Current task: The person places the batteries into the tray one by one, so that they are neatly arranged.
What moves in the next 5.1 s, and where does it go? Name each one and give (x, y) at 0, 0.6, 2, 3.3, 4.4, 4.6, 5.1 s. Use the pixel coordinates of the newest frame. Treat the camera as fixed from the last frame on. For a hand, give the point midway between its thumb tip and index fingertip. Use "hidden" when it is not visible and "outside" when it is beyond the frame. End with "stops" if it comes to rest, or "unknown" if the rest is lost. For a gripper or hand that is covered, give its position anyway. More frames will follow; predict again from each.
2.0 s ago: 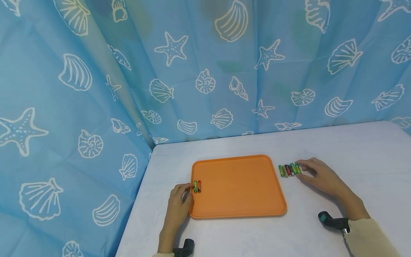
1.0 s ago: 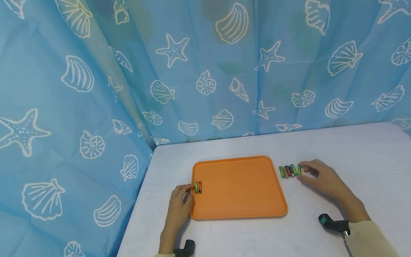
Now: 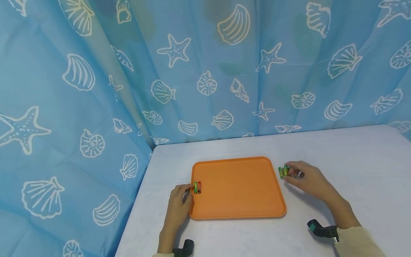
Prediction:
green battery: (286, 171) (275, 173) (253, 181) (242, 186) (223, 189) (223, 190) (213, 191)
right hand: (285, 170) (275, 173) (254, 181) (242, 186) (224, 187) (223, 188) (214, 189)

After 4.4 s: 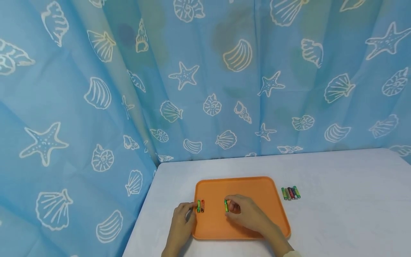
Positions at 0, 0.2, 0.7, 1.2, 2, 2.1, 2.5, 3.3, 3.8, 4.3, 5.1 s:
green battery: (226, 206) (226, 207) (217, 208) (209, 206) (205, 203) stops
right hand: (227, 204) (226, 205) (218, 206) (211, 204) (207, 201) (207, 201) (211, 201) (235, 200) (256, 194) (281, 185) (295, 193)

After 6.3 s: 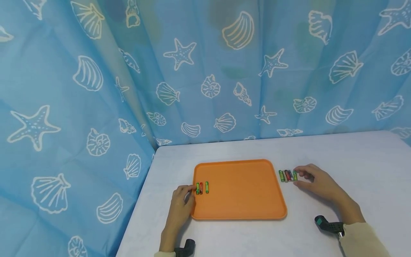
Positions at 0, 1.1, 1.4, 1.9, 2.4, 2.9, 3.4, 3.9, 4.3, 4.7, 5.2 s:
green battery: (295, 176) (286, 172) (279, 172) (270, 175) (261, 177) (255, 181) (249, 187) (241, 188) (237, 188) (233, 186) (224, 187)
right hand: (293, 175) (284, 171) (279, 171) (270, 174) (262, 177) (256, 181) (248, 186) (242, 188) (238, 188) (235, 187) (225, 187)

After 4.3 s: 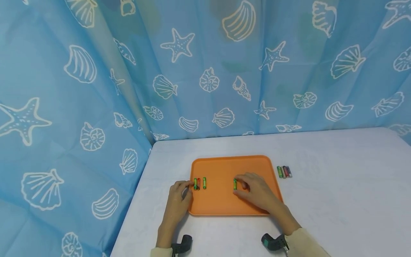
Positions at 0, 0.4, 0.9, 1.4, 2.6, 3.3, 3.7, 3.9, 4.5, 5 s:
green battery: (235, 184) (231, 183) (222, 183) (217, 182) (204, 182) stops
right hand: (236, 184) (233, 183) (223, 183) (219, 182) (207, 181) (210, 182) (221, 179) (225, 177) (258, 171) (287, 162)

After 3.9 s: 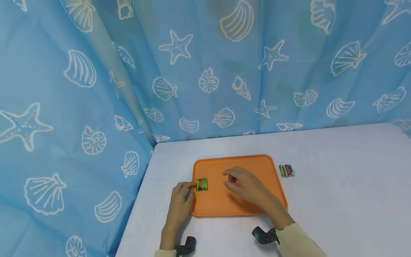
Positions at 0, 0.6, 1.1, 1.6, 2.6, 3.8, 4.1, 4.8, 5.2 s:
dark blue battery: (291, 171) (291, 171) (291, 171) (291, 171) (291, 172) (292, 171) (293, 170) (281, 169) (265, 176)
right hand: (226, 177) (259, 171) (288, 161) (289, 173) (289, 170) (289, 171) (290, 169) (280, 167) (264, 175)

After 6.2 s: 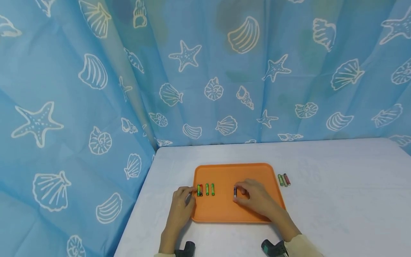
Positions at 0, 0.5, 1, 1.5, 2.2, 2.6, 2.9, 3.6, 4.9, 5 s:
dark blue battery: (235, 192) (224, 190) (216, 189) (211, 189) (208, 189) stops
right hand: (236, 192) (225, 190) (218, 188) (213, 188) (212, 188) (232, 182) (270, 174) (289, 177) stops

